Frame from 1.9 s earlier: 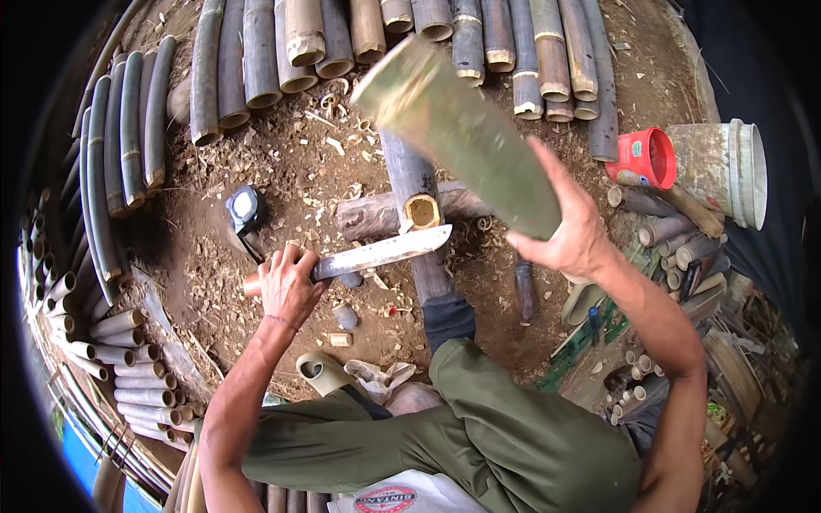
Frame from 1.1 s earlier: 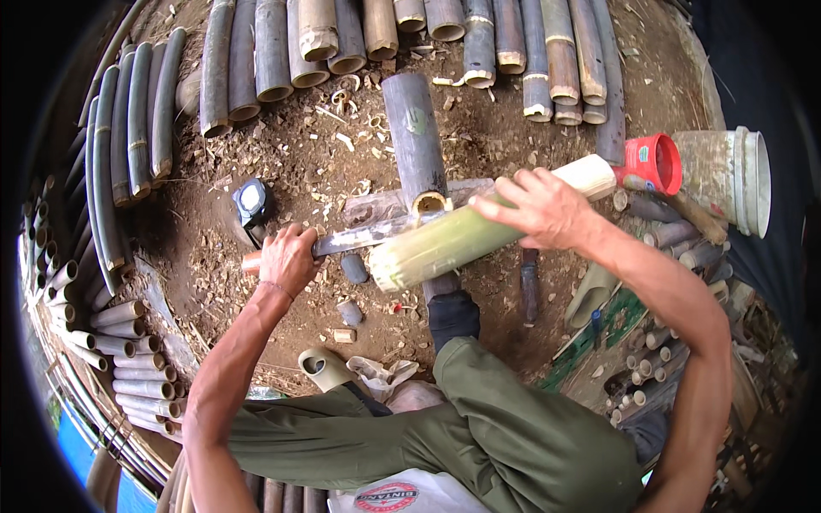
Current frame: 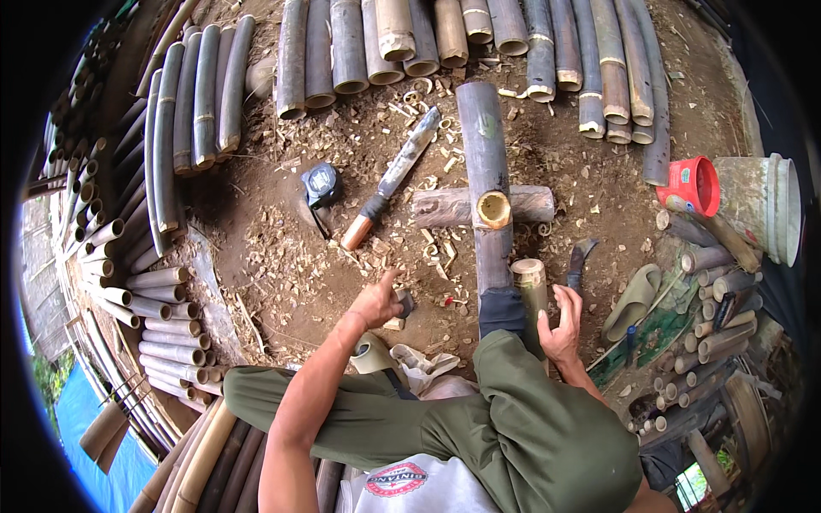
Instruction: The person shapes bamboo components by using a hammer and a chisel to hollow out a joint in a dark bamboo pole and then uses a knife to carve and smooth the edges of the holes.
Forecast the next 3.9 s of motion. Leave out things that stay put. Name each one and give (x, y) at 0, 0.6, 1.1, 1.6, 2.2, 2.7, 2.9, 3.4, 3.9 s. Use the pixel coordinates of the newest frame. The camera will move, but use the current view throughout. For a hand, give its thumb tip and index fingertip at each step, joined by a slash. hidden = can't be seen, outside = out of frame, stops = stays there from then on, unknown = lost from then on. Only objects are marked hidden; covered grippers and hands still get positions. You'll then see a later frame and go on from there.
green bamboo mallet: (532, 308) (532, 308) (532, 308) (532, 308) (532, 308) (532, 308) (532, 308) (529, 305) (597, 312)
blue-handled chisel: (631, 342) (631, 342) (631, 342) (631, 342) (626, 329) (646, 333) (668, 281) (452, 131) (549, 261)
small gray stone: (407, 300) (441, 279) hidden hidden hidden hidden hidden hidden hidden
small gray stone: (403, 310) (439, 287) hidden hidden hidden hidden hidden hidden hidden
left hand: (399, 307)/(397, 276) (426, 281)/(420, 268) (495, 251)/(452, 234) (511, 260)/(468, 244) (469, 267)/(489, 221) (519, 279)/(530, 250) (607, 307)/(649, 256) (435, 85)/(452, 90) (581, 276)/(566, 263)
right hand: (544, 314)/(557, 286) (429, 293)/(423, 261) (779, 219)/(777, 220) (555, 281)/(576, 268) (606, 335)/(628, 332) (637, 333)/(647, 327) (639, 289)/(655, 280) (516, 352)/(553, 329) (571, 387)/(585, 354)

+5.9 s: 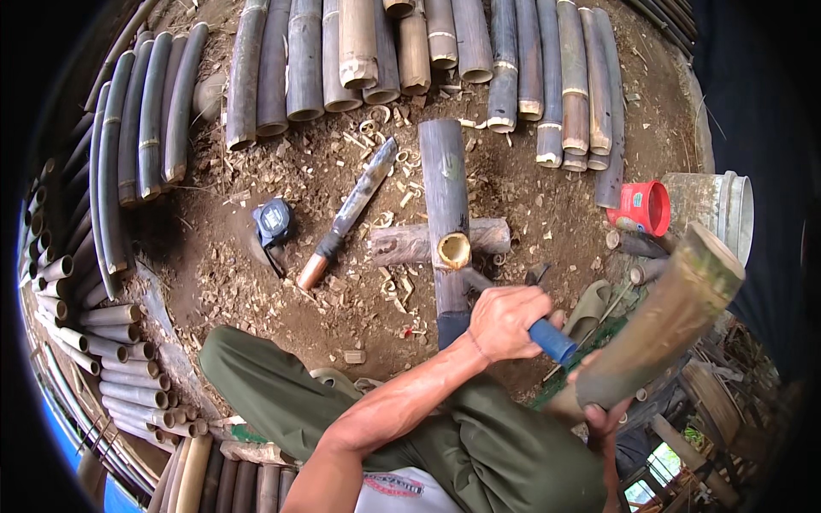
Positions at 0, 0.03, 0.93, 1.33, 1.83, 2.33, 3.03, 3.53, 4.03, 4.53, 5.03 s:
green bamboo mallet: (648, 331) (653, 333) (712, 294) (720, 299) (709, 291) (638, 238) (633, 224) (635, 226) (629, 188) (656, 176) (621, 97)
blue-handled chisel: (523, 323) (519, 322) (471, 224) (476, 226) (472, 220) (482, 216) (454, 208) (450, 174) (437, 201) (440, 210) (447, 206)
left hand: (558, 313)/(537, 318) (553, 312)/(533, 316) (502, 235)/(487, 246) (504, 238)/(487, 249) (501, 233)/(488, 244) (502, 234)/(489, 245) (475, 201)/(466, 217) (465, 132)/(452, 129) (461, 173)/(451, 199) (467, 186)/(457, 210) (476, 190)/(463, 211)
right hand: (586, 411)/(605, 351) (592, 410)/(609, 351) (654, 401)/(663, 298) (674, 396)/(673, 290) (634, 367)/(681, 244) (607, 322)/(665, 202) (606, 317)/(642, 213) (632, 292)/(639, 230) (635, 254)/(636, 190) (663, 225)/(659, 155) (596, 148)/(586, 40)

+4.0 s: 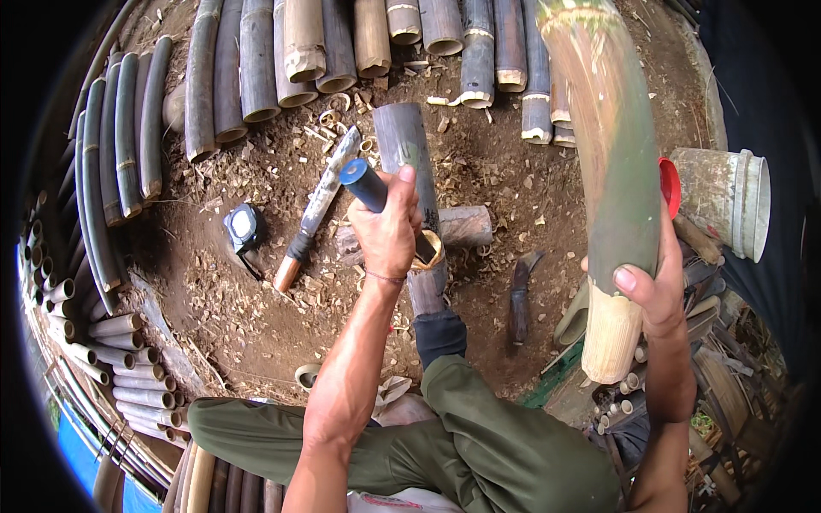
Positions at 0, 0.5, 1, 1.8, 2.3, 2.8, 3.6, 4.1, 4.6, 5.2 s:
green bamboo mallet: (616, 180) (649, 167) (516, 34) (610, 188) (617, 205) (686, 176) (522, 161) (621, 195) (527, 143) (621, 179)
blue-handled chisel: (382, 204) (386, 216) (399, 212) (401, 139) (454, 176) (434, 178) (422, 186) (468, 187) (432, 202) (436, 202)
left hand: (407, 169)/(400, 200) (414, 185)/(407, 212) (431, 186)/(418, 210) (420, 101)/(403, 120) (477, 180)/(465, 191) (459, 176)/(448, 188) (438, 177)/(429, 193) (493, 185)/(476, 185) (456, 207)/(442, 223) (460, 194)/(441, 201)
right hand: (623, 266)/(632, 176) (658, 240)/(659, 134) (553, 131)/outside (629, 296)/(639, 191) (631, 299)/(639, 200) (698, 198)/(673, 118) (575, 267)/(571, 133) (649, 285)/(643, 173) (568, 261)/(584, 129) (626, 267)/(631, 147)

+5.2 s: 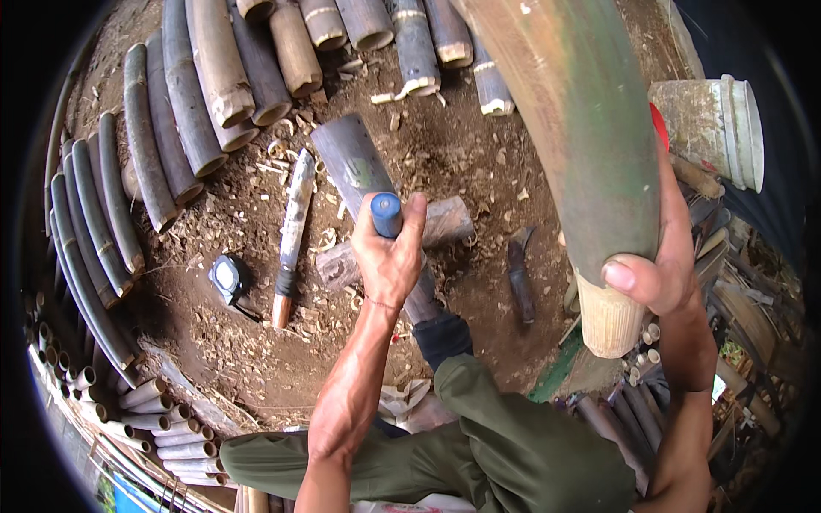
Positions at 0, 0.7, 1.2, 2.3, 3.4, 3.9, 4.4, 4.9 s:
green bamboo mallet: (597, 147) (568, 153) (412, 141) (511, 100) (564, 221) (549, 242) stops
blue-handled chisel: (389, 224) (351, 226) (372, 226) (311, 261) (296, 317) (331, 315) stops
curved carving knife with dark handle: (518, 274) (518, 274) (518, 274) (518, 274) (518, 274) (494, 297) (434, 274) (443, 259)
left hand: (421, 199)/(404, 210) (394, 204)/(385, 222) (411, 213)/(406, 222) (350, 221)/(351, 242) (295, 293)/(274, 296) (474, 337)/(441, 311) (435, 265)/(451, 276) (414, 263)/(442, 246)
right hand: (613, 272)/(601, 109) (597, 289)/(596, 141) (528, 235)/(464, 92) (493, 278)/(477, 30) (530, 268)/(554, 240) (509, 323)/(499, 288) (462, 294)/(449, 268) (456, 280)/(449, 261)

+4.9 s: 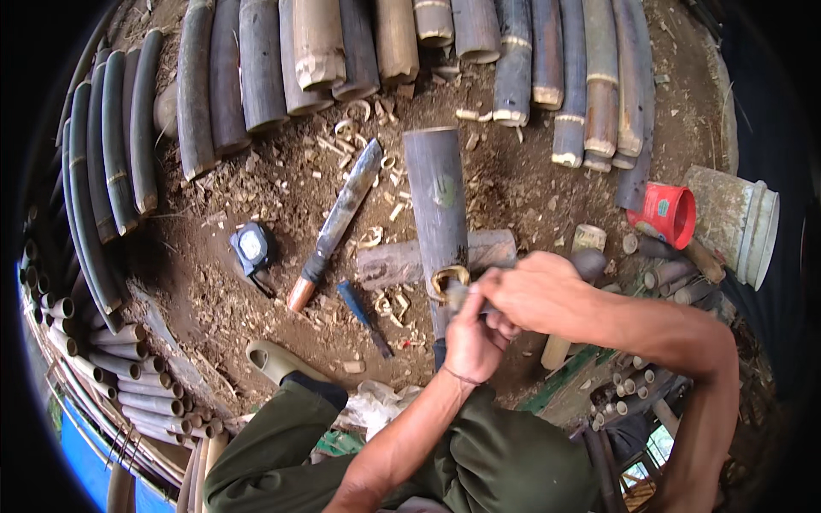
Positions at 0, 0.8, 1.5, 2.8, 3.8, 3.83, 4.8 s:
curved carving knife with dark handle: (494, 292) (454, 337) (489, 252) (415, 316) (427, 345) (424, 343) (457, 337)
left hand: (465, 288)/(492, 278) (455, 309)/(450, 336) (443, 295)/(480, 294) (389, 341)/(376, 321) (393, 374)/(392, 355) (382, 369)/(383, 350) (450, 386)/(436, 355)
right hand: (500, 313)/(496, 294) (454, 349)/(459, 315) (474, 287)/(482, 280) (436, 291)/(413, 302) (442, 330)/(426, 331) (438, 330)/(421, 330) (454, 325)/(447, 332)

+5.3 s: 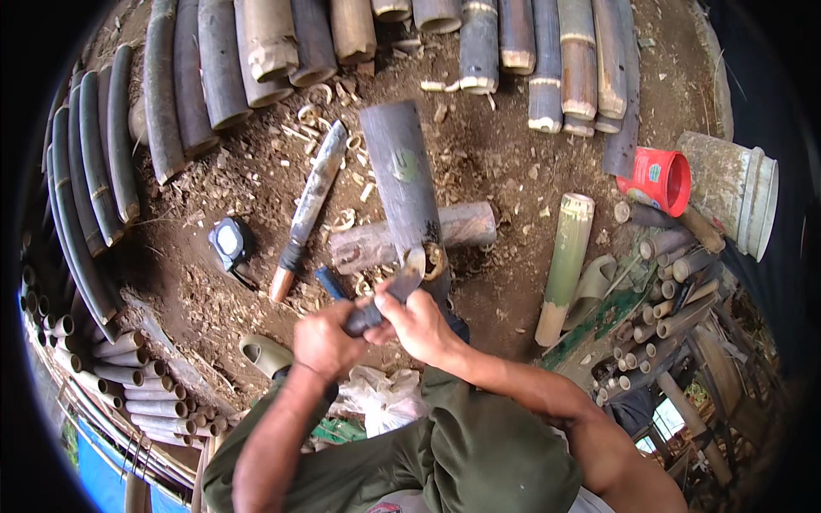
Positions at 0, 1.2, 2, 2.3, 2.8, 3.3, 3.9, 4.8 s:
curved carving knife with dark handle: (382, 300) (444, 309) (376, 227) (461, 311) (466, 273) (472, 232) (453, 313) (472, 306)
left hand: (368, 328)/(355, 317) (453, 345)/(438, 327) (391, 250)/(379, 254) (470, 379)/(425, 341) (468, 262)/(483, 286) (418, 253)/(442, 253) (443, 290)/(455, 325) (461, 284)/(486, 279)
right hand: (380, 296)/(376, 294) (437, 292)/(436, 298) (437, 254)/(414, 253) (455, 334)/(446, 297) (494, 293)/(478, 268) (466, 264)/(468, 257) (461, 329)/(453, 300) (503, 316)/(495, 296)

